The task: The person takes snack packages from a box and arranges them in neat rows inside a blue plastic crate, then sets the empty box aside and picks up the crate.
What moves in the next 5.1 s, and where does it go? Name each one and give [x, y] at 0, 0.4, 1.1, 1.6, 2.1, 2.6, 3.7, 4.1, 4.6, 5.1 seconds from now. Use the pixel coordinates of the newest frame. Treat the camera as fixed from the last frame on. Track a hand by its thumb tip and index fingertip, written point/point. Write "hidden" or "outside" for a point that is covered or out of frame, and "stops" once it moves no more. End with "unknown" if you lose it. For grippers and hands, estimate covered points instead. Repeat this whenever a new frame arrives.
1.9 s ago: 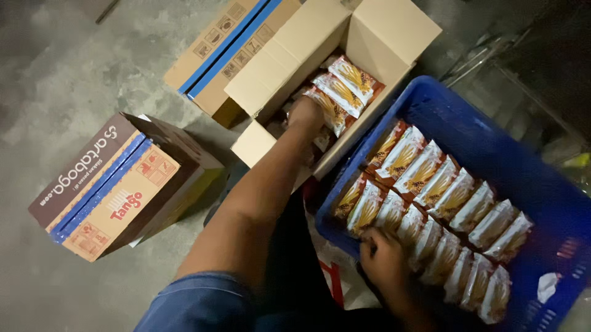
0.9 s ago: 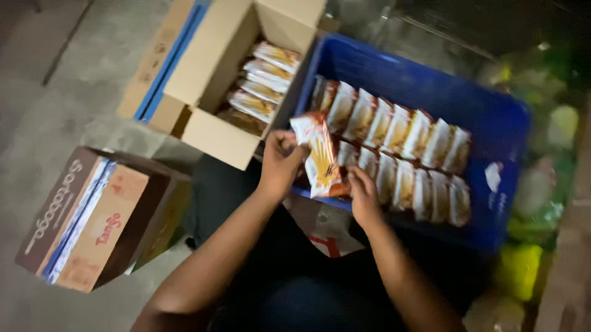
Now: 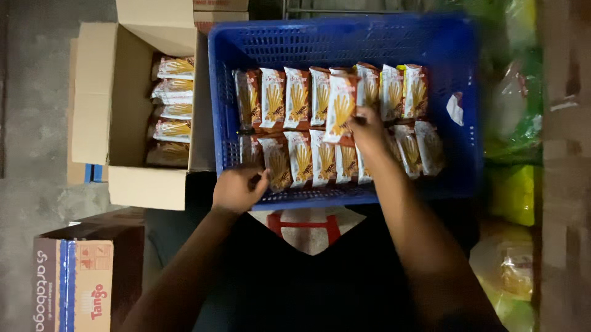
white and brown snack package: [341, 106] [321, 93] [316, 93] stops
white and brown snack package: hidden hidden hidden hidden [191, 97] [191, 93] [275, 171] [323, 156] [342, 94] [342, 90]
left hand: [268, 174]/[261, 186] [267, 177]/[260, 186] [265, 180]/[257, 189] [160, 129]/[172, 139] [199, 118]/[182, 104] [170, 87]/[190, 106] [272, 191]/[277, 192] [304, 194]/[292, 193] [298, 187]/[292, 197] [296, 192]/[288, 200]
right hand: [348, 124]/[353, 117] [330, 105]/[337, 86] [305, 155]/[304, 149] [291, 187]/[293, 188] [310, 187]/[312, 189] [319, 185]/[316, 185] [317, 185]/[305, 173] [337, 175]/[339, 168] [346, 107]/[348, 110] [327, 103]/[337, 71]

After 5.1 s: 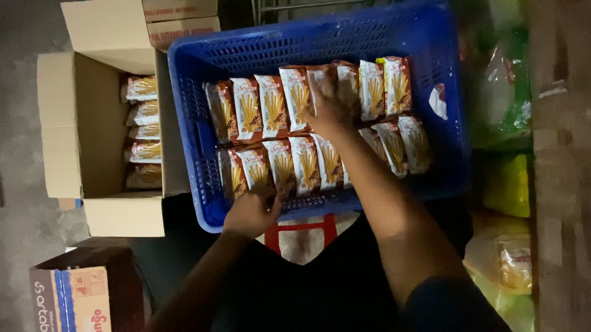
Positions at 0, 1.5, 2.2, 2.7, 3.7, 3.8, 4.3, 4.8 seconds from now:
white and brown snack package: hidden hidden [175, 107] [173, 107] [291, 187] [306, 185] [367, 96] [345, 90]
left hand: [279, 207]/[273, 214] [240, 202]/[241, 203] [161, 123]/[143, 102] [133, 98]/[148, 109] [272, 203]/[269, 208] [288, 215]/[287, 202] [293, 210]/[287, 209] [300, 202]/[294, 203]
right hand: [305, 110]/[311, 76] [280, 197]/[278, 196] [300, 197]/[302, 201] [316, 195]/[311, 192] [288, 221]/[290, 191] [305, 211]/[311, 182] [373, 109]/[381, 97] [348, 106]/[361, 91]

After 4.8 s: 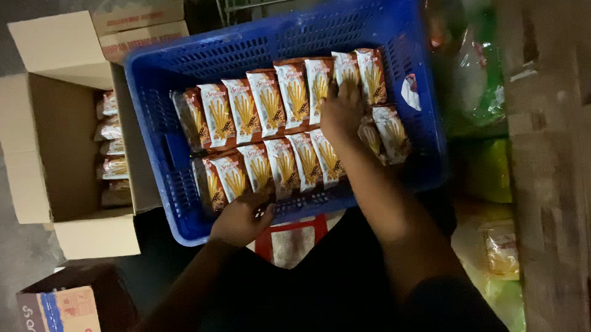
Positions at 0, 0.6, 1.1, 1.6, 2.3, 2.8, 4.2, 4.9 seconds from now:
white and brown snack package: hidden hidden hidden hidden [148, 162] [36, 159] [341, 120] [342, 80]
left hand: [274, 210]/[270, 211] [272, 220]/[264, 224] [263, 228]/[264, 221] [88, 191]/[96, 190] [133, 172]/[130, 164] [20, 187]/[21, 192] [221, 213]/[209, 222] [230, 205]/[209, 227]
right hand: [321, 105]/[333, 89] [315, 104]/[328, 72] [318, 149]/[343, 120] [290, 196]/[284, 190] [300, 185]/[290, 184] [306, 185]/[295, 181] [349, 142]/[355, 134] [345, 103]/[362, 92]

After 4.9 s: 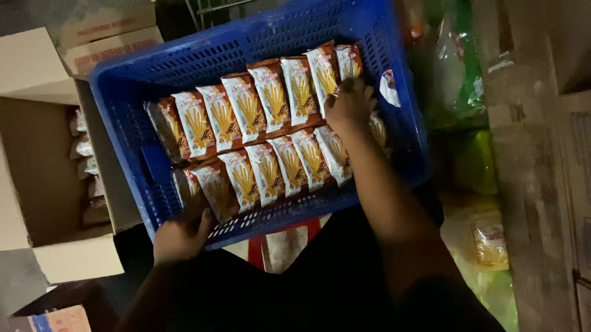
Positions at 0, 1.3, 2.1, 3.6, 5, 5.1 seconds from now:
white and brown snack package: hidden hidden [64, 159] [149, 213] [352, 77] [353, 75]
left hand: [217, 216]/[198, 239] [207, 219]/[198, 232] [39, 171]/[49, 186] [119, 240]/[101, 217] [206, 219]/[200, 221] [207, 220]/[201, 223]
right hand: [328, 102]/[345, 90] [301, 135]/[296, 123] [264, 209]/[264, 209] [224, 229]/[218, 220] [368, 91]/[373, 90] [359, 94]/[375, 93]

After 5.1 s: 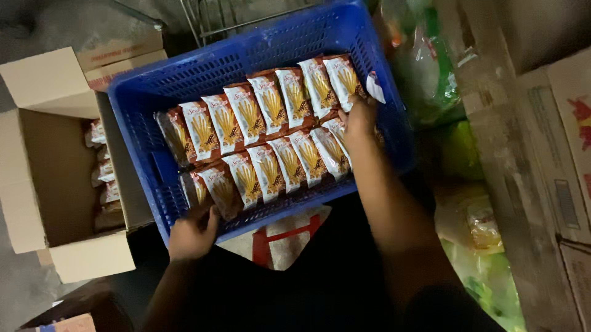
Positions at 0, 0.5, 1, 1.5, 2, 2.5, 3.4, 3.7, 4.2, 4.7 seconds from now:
white and brown snack package: hidden hidden hidden hidden hidden [137, 161] [35, 174] [147, 191] [264, 196] [223, 168]
left hand: [218, 215]/[212, 220] [218, 211]/[215, 216] [216, 217]/[217, 215] [218, 219]/[210, 229] [168, 217]/[175, 215] [113, 172]/[124, 175] outside/[29, 216] [114, 232]/[110, 248] [198, 242]/[191, 231] [159, 219]/[146, 218]
right hand: [350, 97]/[365, 96] [332, 111]/[345, 105] [313, 119]/[318, 87] [315, 114]/[314, 109] [261, 200]/[257, 199] [286, 191]/[283, 190] [279, 189]/[274, 188] [253, 190]/[253, 193] [256, 211]/[255, 200] [209, 176]/[217, 155]

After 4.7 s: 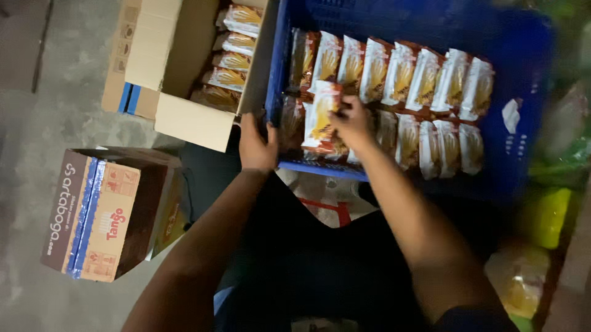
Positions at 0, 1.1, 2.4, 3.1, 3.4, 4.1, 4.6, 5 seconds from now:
white and brown snack package: [323, 117] [297, 123] [293, 127] stops
white and brown snack package: hidden hidden [253, 52] [202, 8] [230, 63] [352, 133] [318, 130] [318, 128]
left hand: [269, 128]/[259, 121] [266, 126]/[265, 119] [240, 27]/[249, 50] [200, 12]/[200, 29] [217, 58]/[208, 64] [281, 125]/[264, 111] [282, 125]/[269, 105] [280, 124]/[274, 109]
right hand: [325, 115]/[339, 102] [267, 125]/[283, 119] [286, 17]/[297, 27] [333, 159]/[333, 159] [330, 159]/[329, 159] [360, 136]/[367, 127] [320, 137]/[330, 129] [304, 140]/[313, 107]

